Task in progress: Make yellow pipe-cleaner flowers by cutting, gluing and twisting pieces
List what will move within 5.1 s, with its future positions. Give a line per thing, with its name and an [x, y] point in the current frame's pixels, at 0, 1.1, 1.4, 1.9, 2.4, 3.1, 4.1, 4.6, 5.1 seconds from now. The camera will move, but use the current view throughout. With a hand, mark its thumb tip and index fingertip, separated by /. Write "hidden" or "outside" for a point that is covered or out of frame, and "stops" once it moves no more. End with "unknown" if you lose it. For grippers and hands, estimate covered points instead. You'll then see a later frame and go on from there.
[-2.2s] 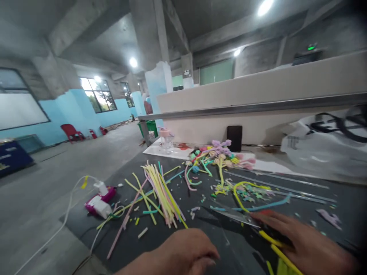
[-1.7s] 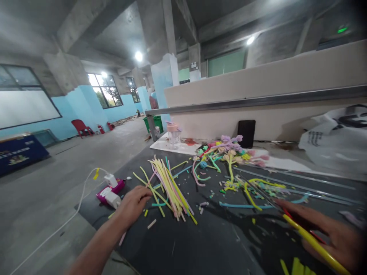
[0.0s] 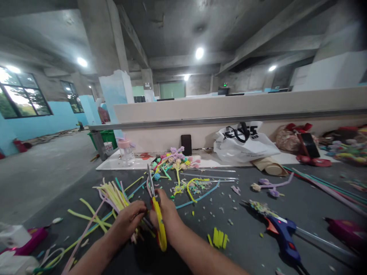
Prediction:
red and yellow handled scissors: [154, 199] [224, 196] [215, 202] [225, 198] [230, 248] [207, 241] [208, 241] [211, 247] [217, 251]
straight yellow pipe cleaner: hidden [197, 220] [202, 220] [168, 225] [171, 228] [175, 236] [178, 238] [179, 245] [178, 246]
left hand: [143, 212]/[146, 217] [187, 221]/[194, 206] [204, 221]/[199, 232] [182, 207]/[178, 211] [179, 206]/[179, 210] [185, 220]/[179, 223] [188, 222]/[184, 223] [191, 225]/[190, 227] [190, 226]/[188, 224]
right hand: [150, 208]/[150, 192] [219, 210]/[214, 191] [211, 214]/[208, 197] [231, 195]/[213, 201] [233, 263]/[220, 235] [209, 255]/[202, 224] [211, 260]/[203, 230] [211, 263]/[207, 244] [219, 264]/[212, 241]

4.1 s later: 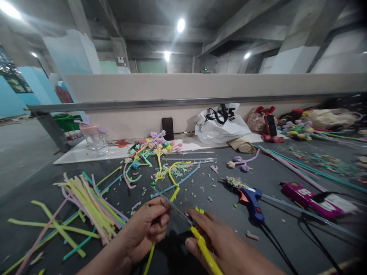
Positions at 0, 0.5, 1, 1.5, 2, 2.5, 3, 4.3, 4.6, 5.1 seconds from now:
red and yellow handled scissors: [191, 225] [194, 228] [200, 231] [203, 227] [194, 229] [194, 230] [194, 232] [195, 233] stops
straight yellow pipe cleaner: [159, 228] [161, 234] [159, 235] [159, 235] [158, 237] [159, 238] [160, 241] [157, 241] [158, 241] [156, 244]
left hand: [170, 209]/[166, 210] [174, 210]/[172, 213] [172, 212]/[170, 211] [173, 211]/[172, 213] [171, 213]/[170, 214] [173, 215]/[172, 217] [175, 213]/[176, 215] [173, 217]/[172, 215] [174, 216]/[174, 216] [174, 210]/[176, 217]
right hand: [194, 243]/[186, 214] [194, 246]/[189, 226] [201, 245]/[194, 222] [204, 238]/[196, 216] [198, 244]/[191, 219] [199, 245]/[191, 222] [200, 251]/[193, 226] [200, 244]/[192, 222] [201, 245]/[192, 224] [203, 238]/[194, 231]

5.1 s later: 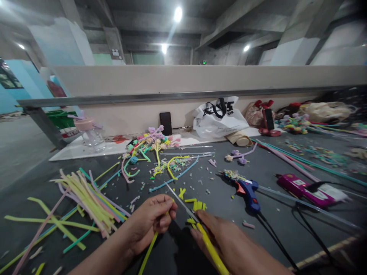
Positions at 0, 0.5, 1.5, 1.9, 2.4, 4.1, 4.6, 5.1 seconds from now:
red and yellow handled scissors: [197, 222] [198, 225] [195, 225] [195, 225] [196, 226] [206, 228] [212, 228] [208, 229]
straight yellow pipe cleaner: [156, 235] [157, 235] [157, 235] [156, 236] [156, 237] [160, 234] [160, 229] [164, 228]
left hand: [173, 202]/[175, 209] [173, 206]/[174, 207] [173, 209]/[174, 209] [173, 211]/[175, 212] [174, 210]/[174, 211] [178, 208]/[180, 219] [176, 206]/[177, 214] [176, 206]/[179, 218]
right hand: [202, 228]/[193, 222] [203, 234]/[194, 219] [202, 236]/[192, 215] [204, 237]/[193, 215] [204, 240]/[193, 219] [211, 239]/[202, 233] [216, 239]/[207, 233] [211, 242]/[200, 231]

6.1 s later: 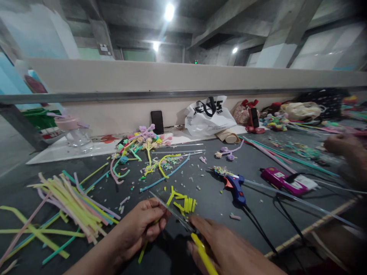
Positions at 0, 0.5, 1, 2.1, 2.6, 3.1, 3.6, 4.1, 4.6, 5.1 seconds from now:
red and yellow handled scissors: [191, 231] [198, 225] [199, 218] [191, 229] [197, 225] [197, 225] [192, 228] [195, 228] [190, 231] [191, 231]
straight yellow pipe cleaner: [153, 228] [153, 230] [158, 218] [160, 216] [158, 218] [161, 212] [165, 210] [167, 212] [160, 209] [161, 207]
left hand: [167, 210]/[169, 216] [167, 205]/[169, 213] [167, 205]/[170, 217] [167, 211]/[172, 217] [167, 204]/[171, 212] [167, 205]/[170, 216] [167, 209]/[169, 216] [163, 197]/[169, 205] [167, 207]/[163, 210] [168, 206]/[166, 212]
right hand: [200, 247]/[189, 227] [201, 235]/[191, 227] [202, 228]/[192, 220] [195, 241]/[186, 225] [198, 237]/[190, 234] [201, 234]/[191, 229] [202, 242]/[189, 224] [205, 244]/[191, 224] [201, 244]/[188, 223] [202, 247]/[189, 227]

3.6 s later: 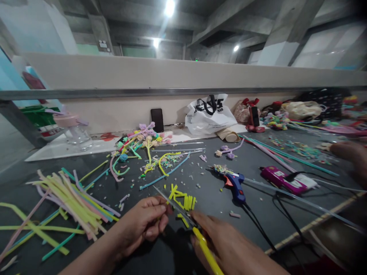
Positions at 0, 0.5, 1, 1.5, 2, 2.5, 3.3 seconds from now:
red and yellow handled scissors: [192, 225] [195, 225] [190, 228] [191, 228] [201, 218] [198, 222] [193, 228]
straight yellow pipe cleaner: [165, 208] [167, 210] [160, 207] [161, 205] [166, 197] [167, 200] [165, 203]
left hand: [168, 207]/[170, 214] [163, 195]/[169, 203] [167, 204]/[163, 208] [168, 204]/[166, 210] [166, 201]/[165, 206] [167, 201]/[165, 208] [168, 206]/[165, 210]
right hand: [202, 239]/[189, 222] [205, 242]/[191, 222] [201, 242]/[188, 220] [202, 244]/[189, 224] [204, 230]/[197, 229] unknown

